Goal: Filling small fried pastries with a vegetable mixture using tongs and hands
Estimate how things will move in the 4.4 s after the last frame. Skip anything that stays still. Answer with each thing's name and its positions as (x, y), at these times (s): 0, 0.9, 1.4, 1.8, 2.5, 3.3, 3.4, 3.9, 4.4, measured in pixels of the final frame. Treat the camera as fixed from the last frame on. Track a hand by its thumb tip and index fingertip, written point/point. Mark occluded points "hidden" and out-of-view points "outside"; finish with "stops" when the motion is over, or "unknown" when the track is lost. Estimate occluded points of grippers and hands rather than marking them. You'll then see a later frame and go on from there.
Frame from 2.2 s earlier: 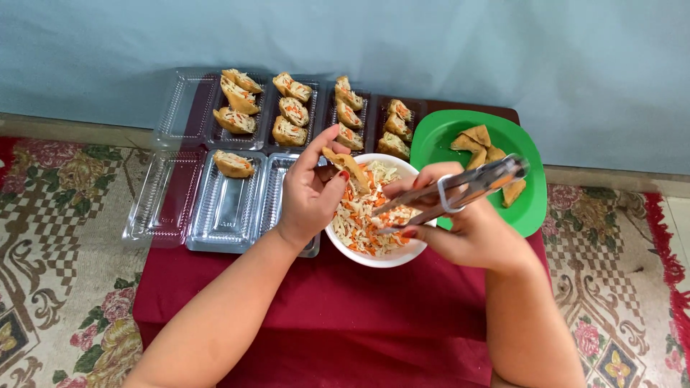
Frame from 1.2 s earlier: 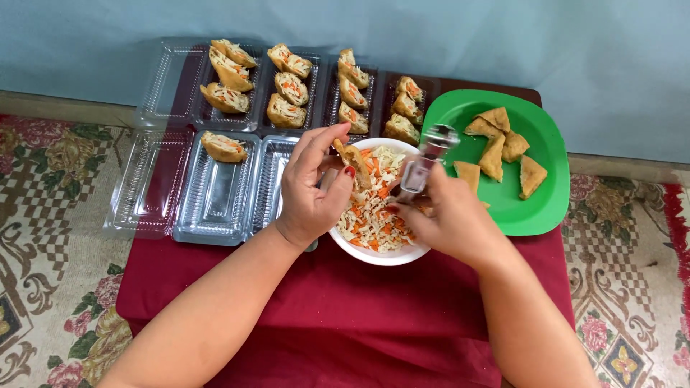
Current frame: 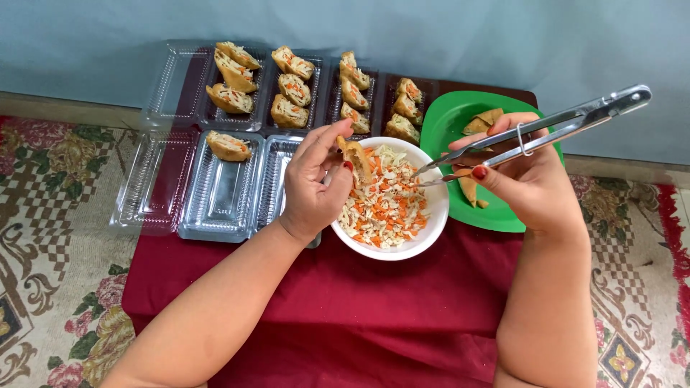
metal tongs: (528, 138) (499, 148) (509, 177) (466, 199) (504, 165) (531, 188) (497, 204) (444, 218) (457, 219)
left hand: (342, 168)/(349, 124) (346, 169)/(361, 147) (354, 170)/(364, 136) (355, 173)/(366, 140) (340, 175)/(335, 171) (356, 177)/(372, 142) stops
right hand: (478, 177)/(499, 133) (453, 181)/(477, 144) (444, 182)/(500, 158) (401, 194)/(457, 173) (460, 197)/(477, 155) (454, 193)/(512, 165) (428, 201)/(483, 179) (387, 200)/(422, 191) (392, 201)/(434, 193)

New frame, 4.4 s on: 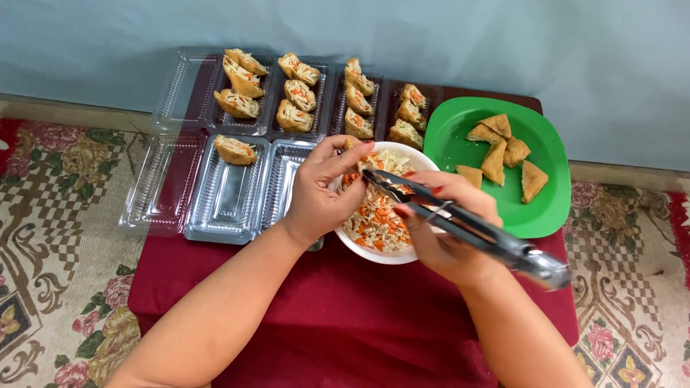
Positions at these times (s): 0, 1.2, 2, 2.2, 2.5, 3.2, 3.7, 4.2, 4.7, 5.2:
metal tongs: (458, 223) (514, 177) (519, 179) (514, 179) (504, 181) (535, 174) (535, 167) (519, 190) (536, 183) (554, 170)
triangular fried pastry: (358, 165) (364, 172) (370, 172) (369, 170) (369, 172) (374, 168) (378, 172) (380, 178) (396, 180) (397, 172)
left hand: (361, 180)/(372, 143) (348, 174)/(360, 154) (356, 177)/(370, 138) (345, 185)/(370, 136) (350, 175)/(371, 143) (366, 187)/(373, 178) (365, 196)/(376, 185) (369, 200)/(379, 192) stops
right hand: (394, 205)/(435, 197) (475, 213)/(486, 169) (472, 216)/(488, 169) (472, 212)/(485, 172) (466, 212)/(470, 180) (470, 191)/(518, 154) (474, 184)/(521, 148) (450, 199)/(491, 173) (469, 205)/(506, 168) (490, 191)/(539, 149)

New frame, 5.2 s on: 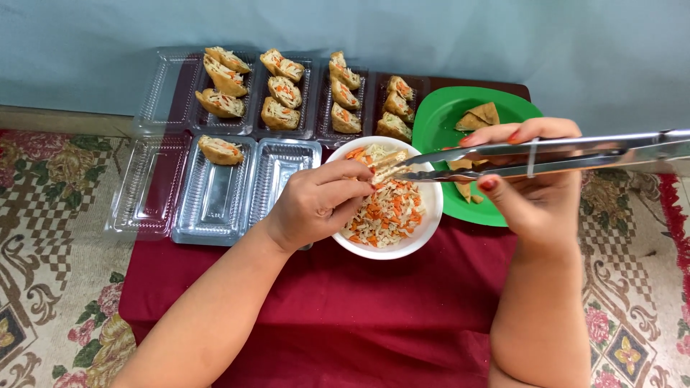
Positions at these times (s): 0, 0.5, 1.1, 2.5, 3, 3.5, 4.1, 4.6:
metal tongs: (541, 157) (484, 160) (491, 167) (527, 157) (569, 184) (530, 194) (498, 148) (481, 182)
triangular fried pastry: (385, 166) (378, 154) (381, 151) (378, 155) (382, 179) (344, 165) (347, 151) (347, 151)
left hand: (361, 199)/(368, 192) (356, 186)/(363, 177) (351, 185)/(365, 176) (350, 189)/(365, 182) (349, 190)/(358, 183) (329, 166)/(339, 130) (339, 155)/(343, 98) (337, 161)/(333, 92)
right hand: (479, 181)/(525, 136) (442, 192)/(458, 150) (459, 203)/(460, 166) (467, 174)/(513, 137) (508, 201)/(564, 162) (486, 206)/(510, 181) (467, 175)/(477, 144) (448, 201)/(458, 176)

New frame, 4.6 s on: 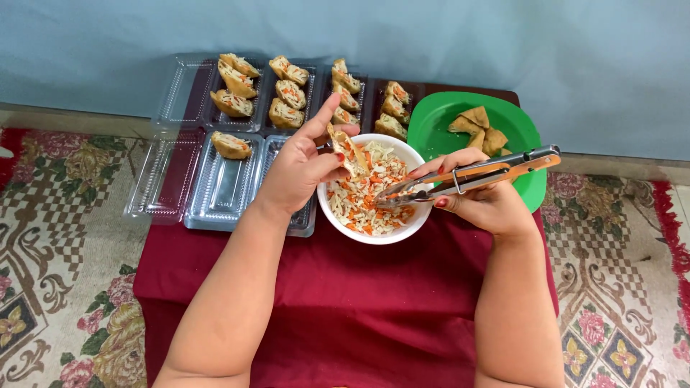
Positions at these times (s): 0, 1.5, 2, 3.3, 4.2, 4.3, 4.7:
metal tongs: (467, 178) (440, 196) (467, 183) (494, 186) (474, 181) (469, 181) (510, 164)
left hand: (338, 159)/(335, 98) (351, 160)/(344, 112) (353, 165)/(347, 114) (349, 165)/(347, 116) (347, 160)/(350, 118) (347, 159)/(348, 119) (351, 157)/(348, 128)
right hand: (438, 196)/(447, 173) (392, 188)/(433, 177) (424, 188)/(462, 170) (446, 183)/(487, 167) (436, 198)/(446, 177) (430, 199)/(441, 180) (465, 174)/(496, 150)

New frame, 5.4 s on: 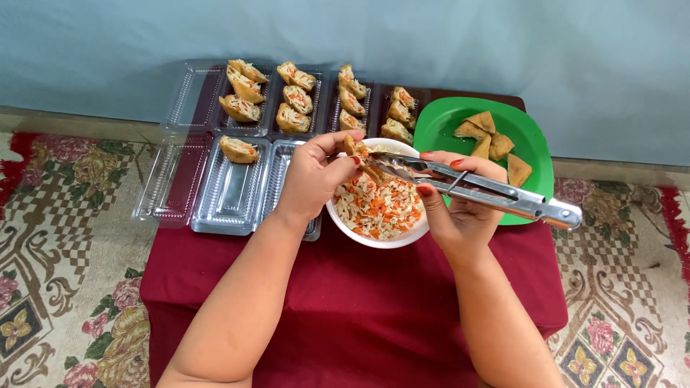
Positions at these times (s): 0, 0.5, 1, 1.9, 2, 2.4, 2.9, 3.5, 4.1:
metal tongs: (469, 186) (507, 187) (522, 169) (465, 183) (478, 179) (515, 176) (490, 174) (489, 177) (463, 190)
right hand: (423, 183)/(463, 168) (456, 180)/(503, 166) (473, 177)/(506, 156) (420, 196)/(433, 180) (433, 190)/(452, 172) (470, 174)/(511, 159) (446, 174)/(490, 155) (446, 177)/(485, 159) (419, 186)/(462, 169)

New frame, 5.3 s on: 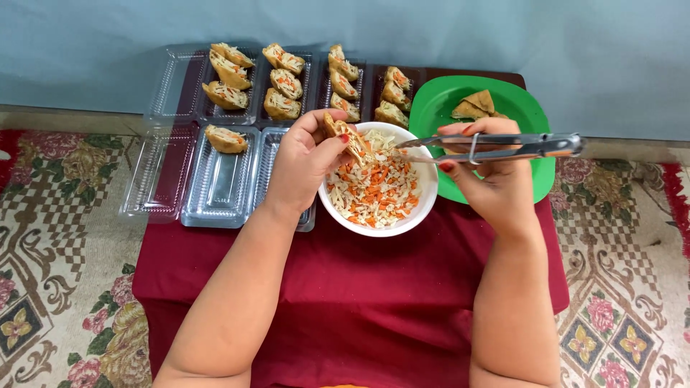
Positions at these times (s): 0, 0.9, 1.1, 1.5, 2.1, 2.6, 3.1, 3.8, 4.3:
metal tongs: (487, 148) (480, 166) (468, 169) (440, 185) (442, 186) (502, 162) (465, 152) (468, 157) (454, 157)
right hand: (443, 158)/(474, 135) (437, 175)/(465, 149) (426, 182)/(453, 156) (404, 193)/(424, 174) (401, 188)/(422, 175) (464, 170)/(502, 147) (426, 159)/(466, 134) (436, 159)/(472, 140) (414, 160)/(453, 138)

